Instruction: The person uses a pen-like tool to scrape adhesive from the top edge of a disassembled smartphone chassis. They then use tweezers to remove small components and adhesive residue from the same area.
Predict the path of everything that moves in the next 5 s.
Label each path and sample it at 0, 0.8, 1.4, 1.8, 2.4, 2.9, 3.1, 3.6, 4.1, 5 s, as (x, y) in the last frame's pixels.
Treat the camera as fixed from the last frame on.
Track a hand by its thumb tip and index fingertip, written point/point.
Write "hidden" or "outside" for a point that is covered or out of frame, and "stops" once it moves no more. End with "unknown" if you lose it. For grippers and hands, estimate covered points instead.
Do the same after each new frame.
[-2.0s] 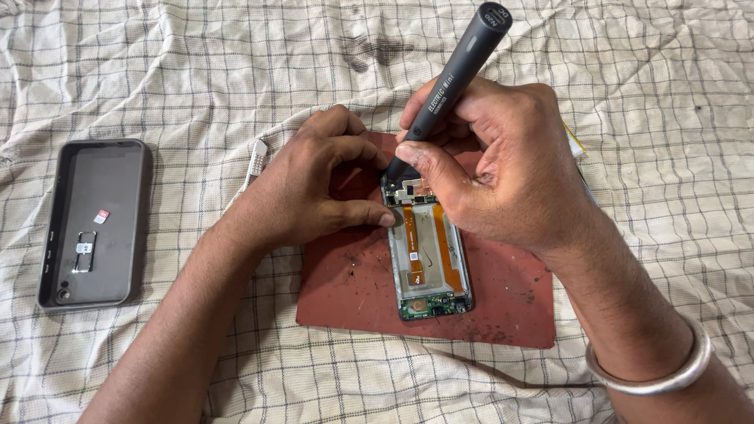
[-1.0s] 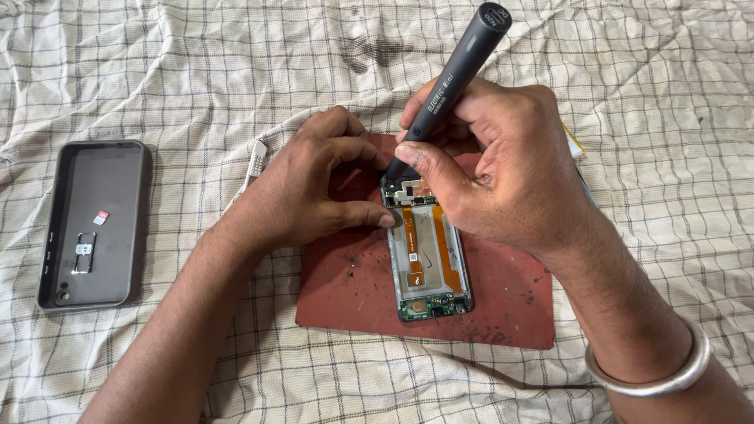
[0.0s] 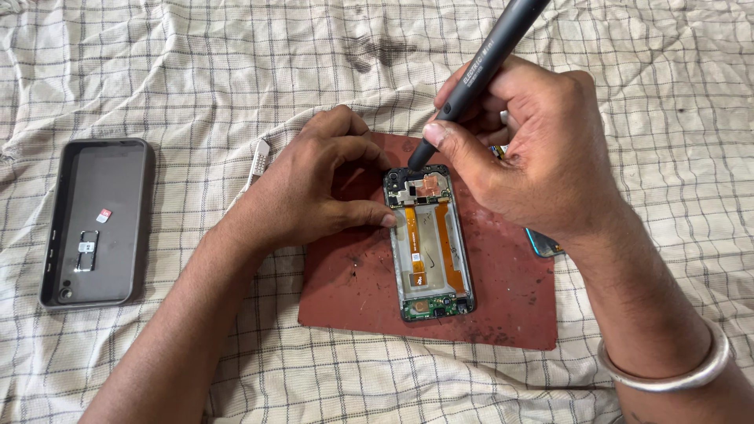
grey pen-shaped electric screwdriver: (477, 73) (506, 68) (513, 70) (512, 66) (539, 76) (470, 173) stops
metal tweezers: hidden hidden hidden hidden (594, 191) (594, 191) (594, 191) (602, 191) (593, 184) (735, 113)
white phone battery with yellow edges: (577, 143) (577, 143) (577, 143) (577, 143) (577, 143) (577, 143) (577, 143) (577, 143) (574, 135) (608, 104)
green plastic pry pick: hidden hidden hidden hidden (564, 177) (564, 177) (564, 177) (564, 177) (564, 177) (592, 142)
left hand: (394, 234)/(385, 174) (394, 234)/(384, 174) (394, 234)/(384, 172) (394, 234)/(384, 172) (397, 229)/(385, 172) (396, 198)/(388, 159) (394, 181)/(389, 153) (506, 158)/(510, 148) (547, 163)/(540, 142) (563, 128)/(604, 76)
right hand: (437, 125)/(438, 109) (474, 105)/(482, 93) (477, 105)/(488, 97) (477, 96)/(491, 88) (512, 86)/(525, 89) (466, 175)/(491, 177) (580, 119)/(579, 118) (577, 173)/(595, 167) (579, 179)/(589, 170) (742, 131)/(749, 118)

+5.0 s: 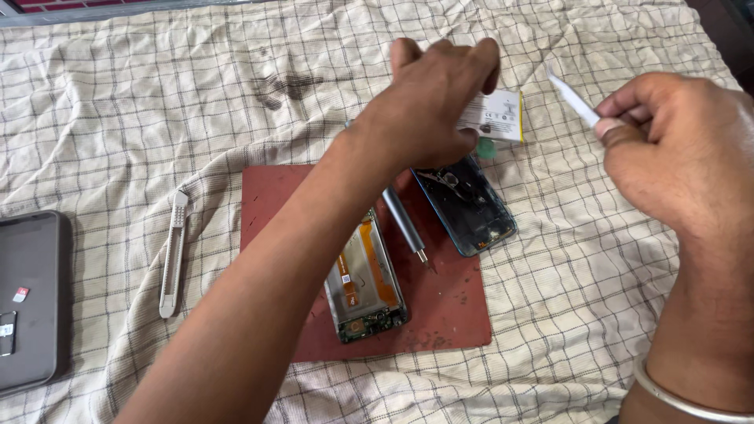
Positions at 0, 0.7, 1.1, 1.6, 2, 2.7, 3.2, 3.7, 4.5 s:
metal tweezers: (586, 112) (493, 138) (439, 121) (389, 153) (378, 160) (359, 178) (364, 211) (370, 233) (361, 243)
white phone battery with yellow edges: (489, 115) (476, 143) stops
green plastic pry pick: (485, 150) (480, 169) stops
left hand: (460, 140)/(481, 90) (460, 119)/(461, 103) (405, 130)/(399, 126) (337, 262)/(311, 206) (339, 238)/(312, 202) (327, 237)/(315, 200) (327, 237)/(316, 208) stops
right hand: (602, 124)/(607, 112) (512, 154)/(511, 150) (458, 121)/(455, 110) (386, 165)/(386, 152) (374, 176)/(380, 158) (362, 198)/(364, 172) (357, 223)/(368, 220) (361, 239)/(371, 236) (367, 247)/(385, 252)

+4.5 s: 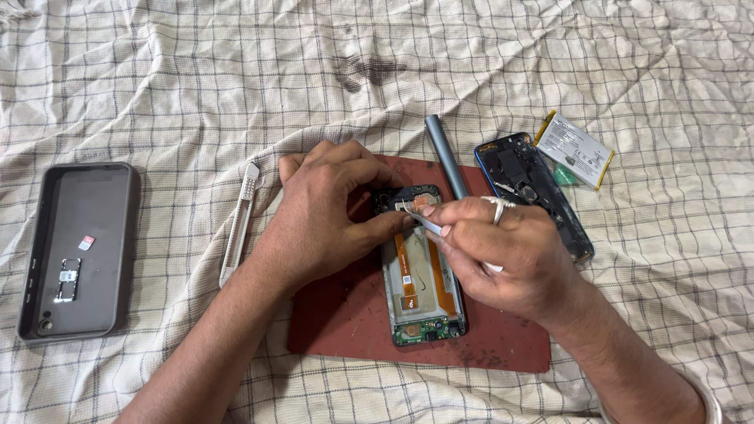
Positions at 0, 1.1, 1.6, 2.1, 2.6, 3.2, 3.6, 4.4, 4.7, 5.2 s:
metal tweezers: (448, 236) (512, 174) (497, 187) (483, 200) (470, 212) hidden hidden (490, 168) (466, 166) (490, 156)
small black plastic board cover: (401, 194) (401, 194) (408, 195) (408, 196) (403, 194) (515, 165) (508, 165) stops
left hand: (402, 227)/(392, 191) (411, 222)/(390, 191) (390, 205)/(392, 186) (387, 206)/(387, 190) (374, 190)/(395, 180) (361, 183)/(391, 174) (362, 186)/(390, 174) (380, 175)/(395, 165) (402, 196)/(404, 171) (393, 232)/(388, 211)
right hand: (445, 240)/(467, 248) (471, 161)/(455, 163) (451, 200)/(421, 167) (450, 211)/(429, 183) (438, 202)/(426, 186) (554, 150)/(546, 147) (548, 161)/(541, 156) (551, 124)/(461, 141) (526, 133)/(454, 149) (466, 161)/(472, 146)

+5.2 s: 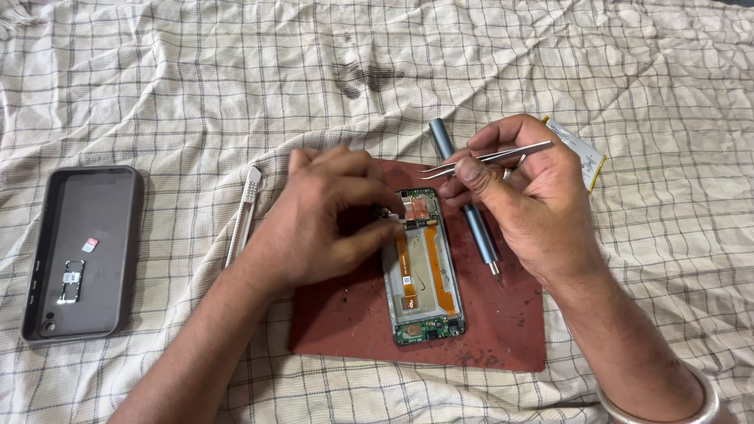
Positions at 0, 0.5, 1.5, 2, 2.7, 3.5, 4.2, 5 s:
opened smartphone chassis: (419, 266) (419, 266) (419, 266) (419, 266) (419, 266) (425, 278) (431, 244) (412, 248)
metal tweezers: (487, 158) (470, 166) (444, 221) (432, 217) (449, 210) (515, 160) (525, 139) (495, 150)
left hand: (393, 233)/(388, 212) (397, 246)/(393, 225) (386, 223)/(389, 205) (391, 230)/(390, 209) (392, 227)/(390, 208) (370, 286)/(462, 263) (408, 225)/(410, 229) (397, 251)/(361, 180)
right hand: (464, 162)/(469, 148) (455, 168)/(457, 147) (436, 237)/(433, 228) (449, 237)/(437, 225) (433, 230)/(435, 214) (497, 174)/(488, 181) (509, 150)/(498, 160) (474, 159)/(472, 173)

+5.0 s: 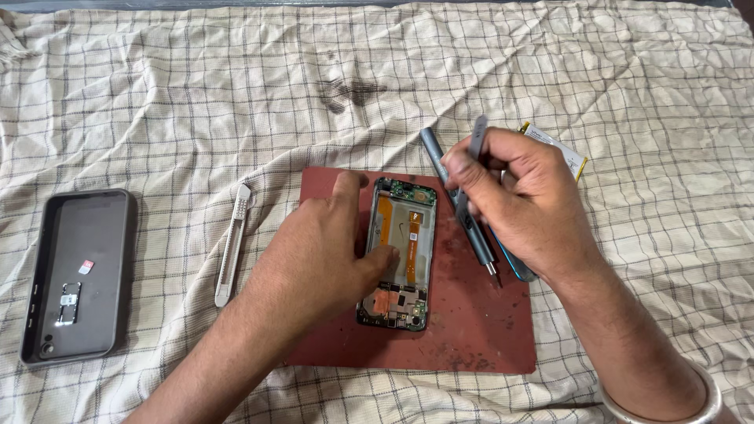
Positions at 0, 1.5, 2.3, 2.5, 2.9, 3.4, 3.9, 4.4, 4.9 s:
metal tweezers: (472, 154) (438, 153) (441, 149) (440, 150) (441, 153) (439, 150) (437, 153) (430, 159) (445, 148)
left hand: (384, 256)/(347, 188) (394, 230)/(371, 188) (392, 231)/(380, 181) (392, 229)/(386, 184) (392, 231)/(383, 187) (391, 230)/(382, 185) (394, 224)/(382, 185) (390, 194)/(373, 192) (370, 183)/(371, 171)
right hand: (452, 163)/(452, 177) (429, 160)/(430, 152) (430, 157)/(429, 148) (432, 158)/(430, 149) (430, 160)/(429, 150) (430, 158)/(429, 149) (426, 164)/(426, 154) (421, 168)/(423, 158) (437, 152)/(440, 143)

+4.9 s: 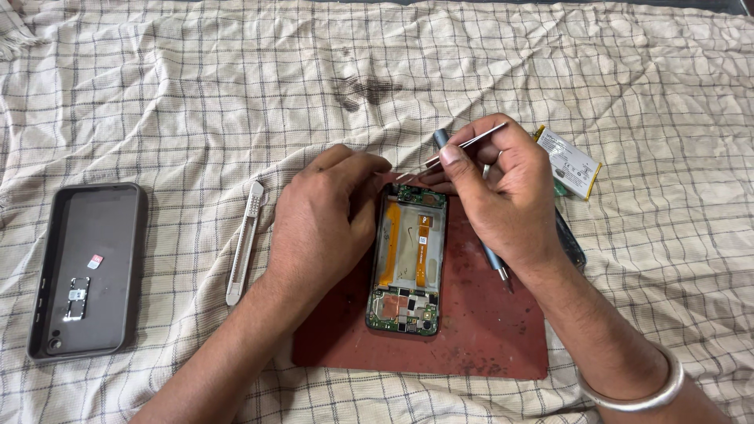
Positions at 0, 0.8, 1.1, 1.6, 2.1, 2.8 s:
metal tweezers: (456, 148) (468, 141) (472, 143) (450, 153) (450, 153) (443, 168)
left hand: (379, 182)/(380, 170) (392, 207)/(402, 182) (390, 202)/(390, 190) (361, 188)/(369, 182) (346, 189)/(347, 184) (387, 214)/(376, 174)
right hand: (448, 152)/(451, 144) (462, 140)/(467, 130) (461, 147)/(465, 137) (447, 151)/(448, 146) (446, 150)/(448, 145) (425, 179)/(438, 163)

